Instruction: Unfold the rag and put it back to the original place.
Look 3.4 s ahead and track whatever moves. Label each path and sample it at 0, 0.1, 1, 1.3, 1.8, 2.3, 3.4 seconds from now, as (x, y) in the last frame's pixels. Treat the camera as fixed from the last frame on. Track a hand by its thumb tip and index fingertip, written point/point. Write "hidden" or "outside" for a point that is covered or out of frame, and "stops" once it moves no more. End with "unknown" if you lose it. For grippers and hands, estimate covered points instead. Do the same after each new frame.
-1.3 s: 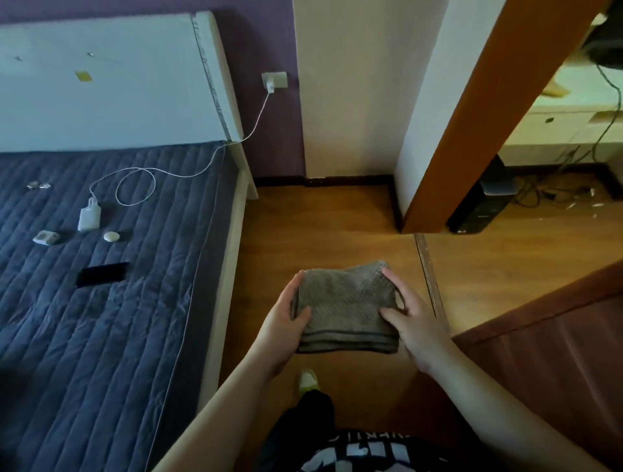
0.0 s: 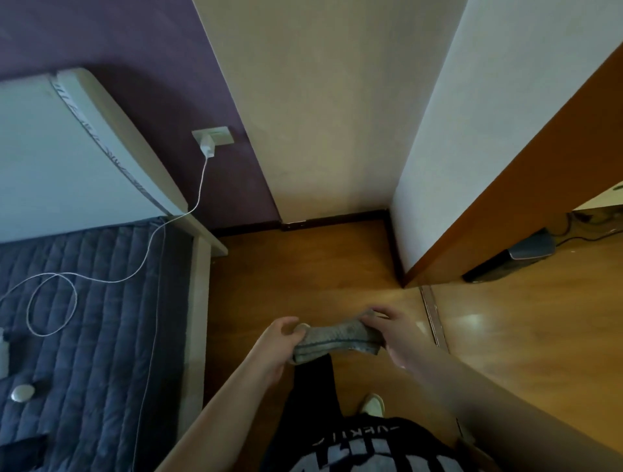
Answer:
folded gray rag: (337, 340) (330, 313) (346, 224) (350, 240) (359, 230) (357, 248) (368, 234)
left hand: (305, 328)/(299, 317) (300, 303)/(299, 292) (330, 226)/(330, 217) (335, 241)/(337, 232) (345, 232)/(349, 225) (341, 257)/(341, 257) (367, 241)/(367, 225)
right hand: (361, 315)/(363, 309) (357, 296)/(356, 291) (361, 225)/(364, 218) (365, 239)/(368, 232) (372, 234)/(371, 227) (371, 258)/(373, 251) (370, 231)/(376, 225)

